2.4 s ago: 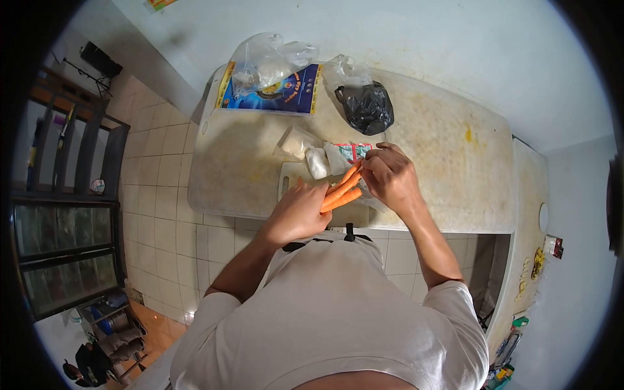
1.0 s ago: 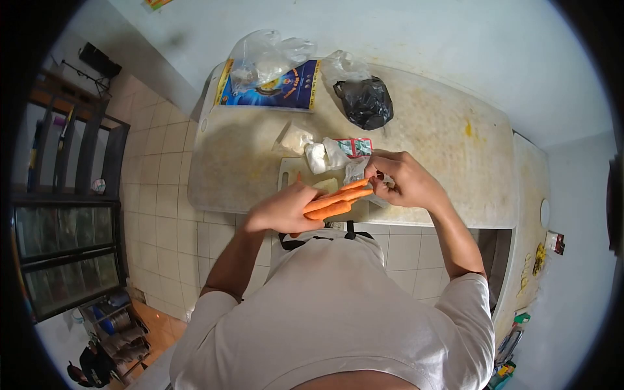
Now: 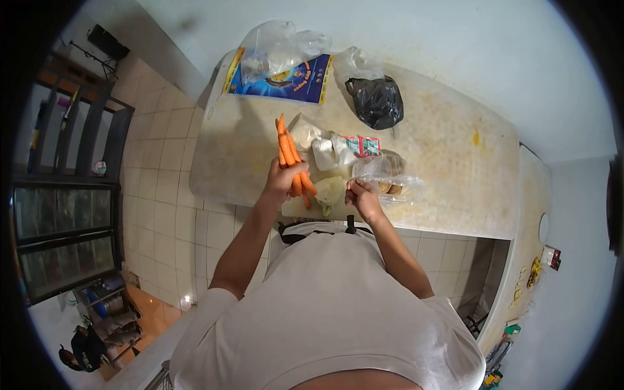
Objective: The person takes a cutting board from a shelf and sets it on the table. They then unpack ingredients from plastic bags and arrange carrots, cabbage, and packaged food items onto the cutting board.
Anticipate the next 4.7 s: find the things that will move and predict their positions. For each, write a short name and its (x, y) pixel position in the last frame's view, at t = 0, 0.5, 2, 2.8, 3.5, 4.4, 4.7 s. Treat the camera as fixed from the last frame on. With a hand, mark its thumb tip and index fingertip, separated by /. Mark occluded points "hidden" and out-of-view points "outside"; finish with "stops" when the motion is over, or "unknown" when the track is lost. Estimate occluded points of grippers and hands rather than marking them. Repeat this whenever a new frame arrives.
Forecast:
bunch of carrots: (292, 163) (292, 188) (286, 191) (289, 191) (301, 180) (332, 170) (330, 176)
clear plastic bag of potatoes: (388, 180) (388, 180) (388, 180) (383, 172) (382, 169) (393, 178) (393, 178)
left hand: (305, 165)/(301, 158) (298, 184)/(298, 188) (294, 194)/(291, 194) (296, 195)/(295, 196) (307, 191)/(314, 179) (335, 190)/(329, 183) (332, 204)/(337, 188)
right hand: (350, 182)/(348, 189) (353, 192)/(349, 190) (352, 192)/(351, 193) (384, 185)/(388, 186) (377, 177)/(380, 172) (348, 162)/(348, 153) (355, 164)/(360, 159)

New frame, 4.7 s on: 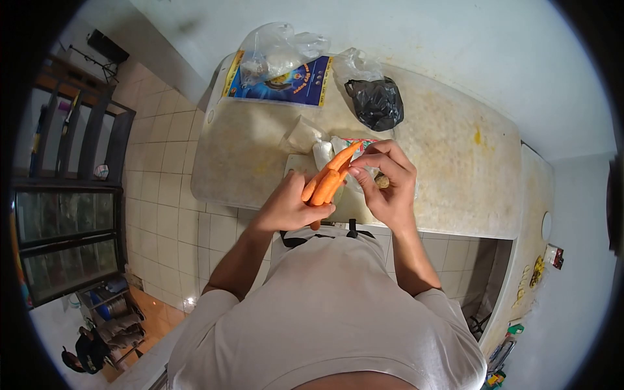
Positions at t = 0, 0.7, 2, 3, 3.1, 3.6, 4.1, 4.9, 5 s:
bunch of carrots: (329, 180) (331, 193) (343, 200) (342, 199) (342, 199) (340, 195) (339, 184) (346, 171) (346, 171)
left hand: (330, 208)/(335, 193) (338, 226)/(356, 205) (349, 240)/(368, 219) (342, 241)/(364, 219) (342, 241)/(363, 217) (343, 232)/(366, 216) (346, 207)/(355, 197) (365, 182)/(367, 179) (366, 187)/(367, 178)
right hand: (353, 168)/(357, 163) (361, 170)/(371, 166) (380, 182)/(376, 181) (376, 195)/(380, 188) (377, 195)/(382, 187) (377, 183)/(379, 171) (388, 158)/(393, 155) (382, 169)/(387, 165) (383, 174)/(386, 169)

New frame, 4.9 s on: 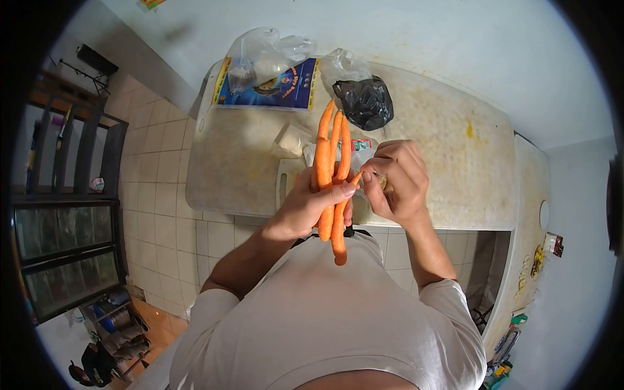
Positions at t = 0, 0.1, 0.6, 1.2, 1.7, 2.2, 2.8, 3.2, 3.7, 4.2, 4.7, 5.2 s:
bunch of carrots: (332, 175) (332, 176) (328, 176) (318, 191) (302, 182) (302, 182) (298, 183) (310, 171) (322, 167) (333, 178) (334, 203) (331, 196)
left hand: (351, 186)/(354, 183) (352, 191)/(353, 182) (349, 198)/(347, 186) (334, 209)/(344, 201) (309, 174)/(323, 171) (307, 168)/(309, 168) (306, 174)/(309, 166) (318, 171)/(314, 146) (324, 174)/(317, 150) (316, 189)/(314, 169) (303, 198)/(297, 190) (299, 194)/(296, 191)
right hand: (369, 172)/(373, 168) (369, 176)/(372, 171) (368, 177)/(367, 174) (358, 201)/(355, 202) (397, 155)/(392, 162) (367, 177)/(369, 178) (356, 180)/(359, 177) (342, 187)/(337, 165) (331, 176)/(323, 163) (328, 188)/(324, 179) (332, 213)/(329, 205) (330, 209)/(327, 199)

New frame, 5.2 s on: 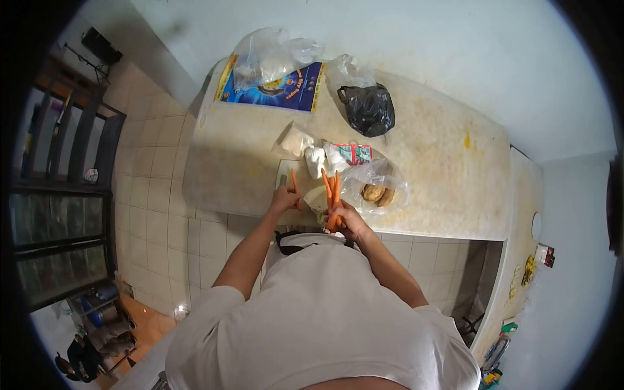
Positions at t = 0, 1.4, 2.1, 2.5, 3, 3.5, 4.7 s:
bunch of carrots: (332, 199) (343, 155) (328, 154) (321, 159) (336, 162) (347, 163) (351, 171)
single thin carrot: (294, 186) (327, 151) (316, 149) (302, 147) (322, 154) (326, 151) (320, 154)
left hand: (299, 195)/(296, 193) (322, 171)/(327, 161) (314, 173)/(317, 160) (304, 177)/(308, 174) (314, 186)/(320, 171) (331, 183)/(335, 169) (336, 188)/(335, 177)
right hand: (331, 212)/(328, 201) (336, 167)/(334, 154) (321, 161)/(323, 152) (315, 164)/(317, 159) (327, 169)/(334, 154) (337, 169)/(345, 152) (362, 172)/(348, 155)

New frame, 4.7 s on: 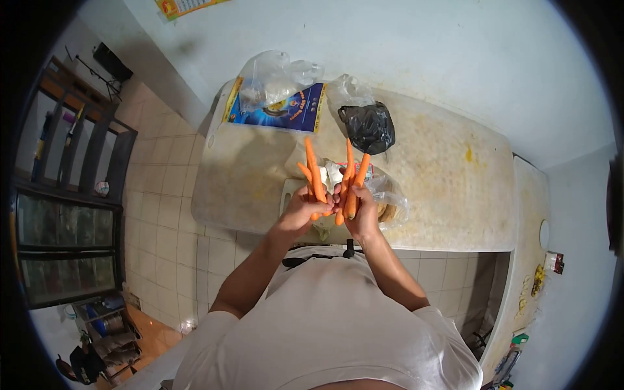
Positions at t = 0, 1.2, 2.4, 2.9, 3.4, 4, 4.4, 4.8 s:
bunch of carrots: (345, 187) (320, 184) (327, 192) (332, 193) (347, 203) (364, 213) (369, 216) (362, 217)
cabbage wedge: hidden hidden hidden hidden hidden (326, 216) (308, 214) (298, 204)
left hand: (331, 204)/(330, 194) (330, 208)/(331, 195) (315, 213)/(337, 196) (337, 224)/(340, 206) (340, 226)/(339, 220) (326, 227)/(320, 203) (306, 212)/(304, 210) (286, 203)/(284, 194)
right hand: (355, 187)/(342, 173) (356, 178)/(347, 172) (334, 187)/(350, 170) (326, 195)/(326, 180) (337, 203)/(337, 199) (359, 207)/(361, 203) (364, 210)/(365, 208) (357, 211)/(358, 206)

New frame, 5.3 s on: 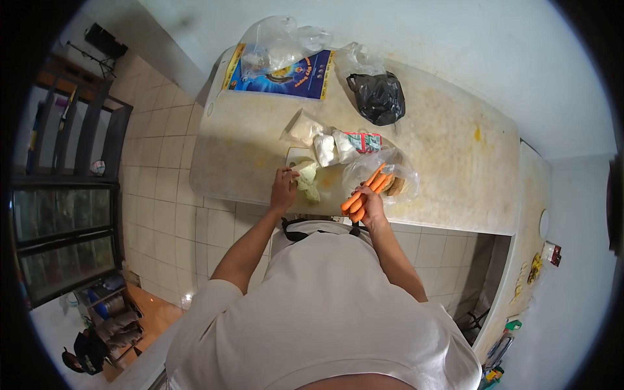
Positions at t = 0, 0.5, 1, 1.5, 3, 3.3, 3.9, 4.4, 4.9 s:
bunch of carrots: (365, 193) (363, 193) (363, 193) (367, 195) (346, 189) (345, 191) (336, 189) (340, 185) (333, 178)
left hand: (295, 184)/(296, 174) (303, 175)/(308, 166) (308, 190)/(319, 188) (311, 165)/(312, 156) (308, 177)/(296, 156) (311, 179)/(308, 163) (315, 171)/(312, 166) (288, 174)/(282, 172) (336, 200)/(331, 177)
right hand: (359, 188)/(361, 184) (358, 189)/(359, 185) (358, 189)/(358, 184) (360, 190)/(361, 186) (338, 200)/(340, 191) (337, 202)/(339, 192) (337, 205)/(340, 196) (337, 200)/(340, 189) (328, 181)/(318, 185)

